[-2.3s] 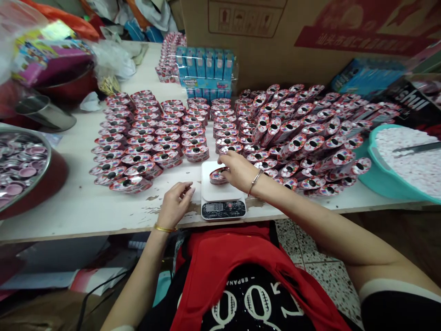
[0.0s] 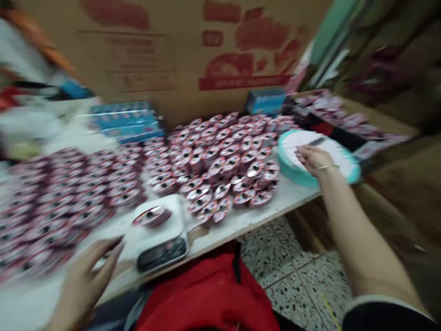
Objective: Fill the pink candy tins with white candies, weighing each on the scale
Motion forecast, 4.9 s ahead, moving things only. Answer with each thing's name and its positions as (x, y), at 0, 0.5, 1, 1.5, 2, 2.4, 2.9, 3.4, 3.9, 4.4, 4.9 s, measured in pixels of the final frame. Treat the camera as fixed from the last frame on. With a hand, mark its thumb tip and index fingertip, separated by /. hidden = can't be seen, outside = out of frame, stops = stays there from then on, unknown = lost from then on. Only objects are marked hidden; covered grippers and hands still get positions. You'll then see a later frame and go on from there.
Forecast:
pink oval candy tin: (152, 217) (152, 217) (152, 217) (152, 217) (154, 222) (150, 231) (137, 238) (129, 241) (123, 249) (71, 240) (72, 241)
pink oval candy tin: (165, 186) (165, 186) (165, 186) (165, 186) (165, 186) (165, 186) (165, 186) (165, 186) (165, 186) (165, 186) (156, 188)
handful of white candies: (300, 154) (238, 184) (141, 230) (181, 275) (167, 261) (158, 243) (146, 254) (132, 267) (126, 277) (153, 270) (176, 271)
left hand: (125, 247)/(128, 240) (98, 298)/(109, 284) (97, 274)/(108, 265) (111, 256)/(118, 248) (152, 231)/(148, 219) (142, 240)/(142, 226) (129, 252)/(128, 238) (117, 258)/(118, 246) (116, 259)/(112, 244) (119, 218)/(116, 206) (149, 198)/(151, 197)
right hand: (291, 144)/(291, 151) (141, 223)/(140, 224) (132, 224)/(138, 225) (173, 262)/(181, 266) (162, 246)/(164, 253) (162, 228)/(152, 234) (148, 240)/(138, 243) (137, 248)/(127, 252) (123, 265)/(124, 262) (148, 259)/(149, 254) (171, 258)/(171, 256)

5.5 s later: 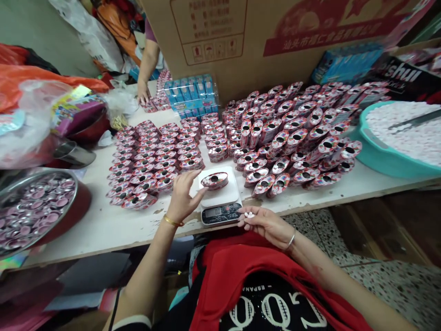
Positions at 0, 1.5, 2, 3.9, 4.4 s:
handful of white candies: (248, 216) hidden hidden hidden (352, 119)
left hand: (207, 188)/(203, 171) (206, 181)/(207, 180) (197, 183)/(199, 180) unknown
right hand: (245, 218)/(241, 211) (215, 178)/(212, 174) (216, 166)/(212, 167) (426, 122)/(430, 124) (339, 121)/(337, 122)

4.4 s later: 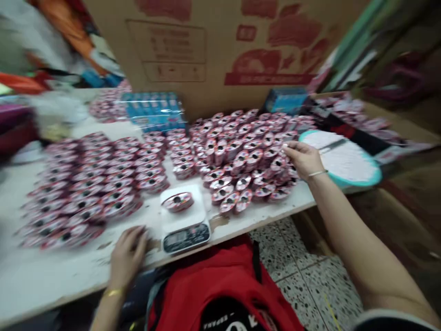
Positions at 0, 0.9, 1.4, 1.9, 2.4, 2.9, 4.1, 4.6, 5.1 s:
pink oval candy tin: (178, 201) (178, 201) (178, 201) (178, 201) (178, 201) (178, 201) (117, 224) (118, 218) (118, 218)
pink oval candy tin: (184, 169) (184, 169) (184, 169) (184, 169) (184, 169) (184, 169) (184, 169) (182, 170) (179, 203)
handful of white candies: (287, 147) (230, 177) (194, 196) (194, 207) (194, 218) (193, 230) hidden hidden hidden
left hand: (144, 238)/(144, 231) (139, 243)/(141, 236) (139, 243)/(141, 236) (139, 243)/(142, 236) (139, 243)/(141, 236) (139, 243)/(141, 237) (121, 228)/(117, 213) (180, 173)/(182, 172) (176, 206)/(176, 205)
right hand: (279, 148)/(278, 148) (172, 201)/(169, 203) (189, 195)/(191, 192) (187, 215)/(179, 209) (168, 205)/(166, 207) (193, 223)/(194, 223) (216, 226)/(220, 232) stops

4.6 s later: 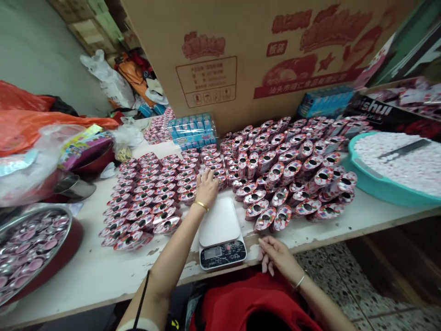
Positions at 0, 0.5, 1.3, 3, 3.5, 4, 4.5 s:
pink oval candy tin: (219, 181) (219, 214) (215, 219) hidden hidden (217, 215) (217, 215)
handful of white candies: hidden hidden hidden hidden hidden (397, 153) (327, 174)
left hand: (218, 184)/(220, 183) (218, 217)/(217, 216) (194, 239)/(195, 227) unknown
right hand: (260, 239)/(262, 245) (262, 241)/(264, 247) (225, 218)/(230, 220) (390, 160)/(408, 157) (414, 147)/(410, 151) (380, 145)/(380, 146) (215, 210)/(212, 212)

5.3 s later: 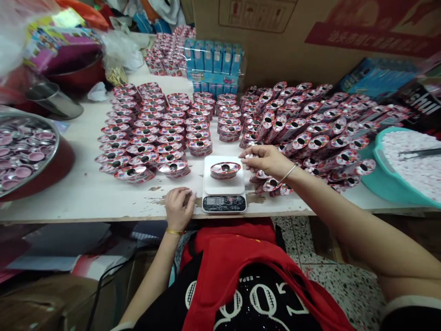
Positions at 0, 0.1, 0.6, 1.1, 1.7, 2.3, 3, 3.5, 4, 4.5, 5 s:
pink oval candy tin: (225, 169) (225, 169) (225, 169) (225, 170) (139, 184) stops
pink oval candy tin: (229, 133) (229, 133) (229, 133) (229, 133) (229, 133) (227, 129) (228, 169) (234, 169) stops
handful of white candies: (248, 158) (247, 159) (248, 183) (249, 211) (254, 216) (260, 212) (265, 212) (271, 201) (259, 166) (258, 160) (257, 155)
left hand: (194, 194)/(192, 193) (194, 194)/(192, 193) (194, 194)/(192, 193) (224, 181)/(221, 160) (138, 193)/(137, 178) (232, 130)/(233, 130) (223, 173)/(221, 159) (204, 183)/(212, 180) (202, 185)/(203, 179) (201, 189)/(203, 183) (202, 189)/(204, 183)
right hand: (239, 162)/(240, 159) (237, 163)/(238, 161) (230, 166)/(224, 166) (245, 200)/(239, 202) (250, 207)/(245, 211) (257, 212)/(251, 208) (261, 212)/(255, 209) (268, 202)/(263, 197) (248, 171)/(246, 168) (238, 164)/(234, 164) (255, 151)/(251, 150)

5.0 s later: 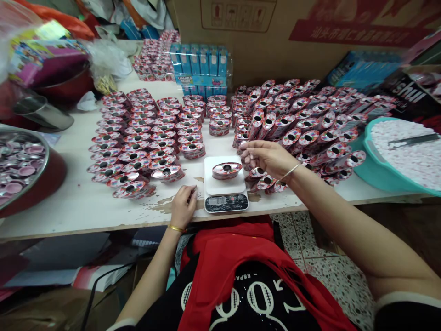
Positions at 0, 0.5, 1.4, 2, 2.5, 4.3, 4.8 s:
pink oval candy tin: (226, 170) (226, 170) (187, 156) hidden hidden hidden (187, 159)
pink oval candy tin: (219, 127) (219, 127) (219, 127) (224, 129) (227, 168) stops
handful of white candies: (247, 154) (252, 174) (252, 202) (260, 205) (260, 213) hidden hidden
left hand: (196, 192)/(198, 186) (198, 189)/(200, 182) (192, 160)/(187, 146) (225, 133)/(222, 134) (223, 168)/(219, 158) unknown
right hand: (244, 151)/(241, 150) (247, 163)/(249, 168) (248, 190)/(247, 198) (258, 208)/(250, 205) (255, 216)/(249, 212) (410, 137)/(413, 139) unknown

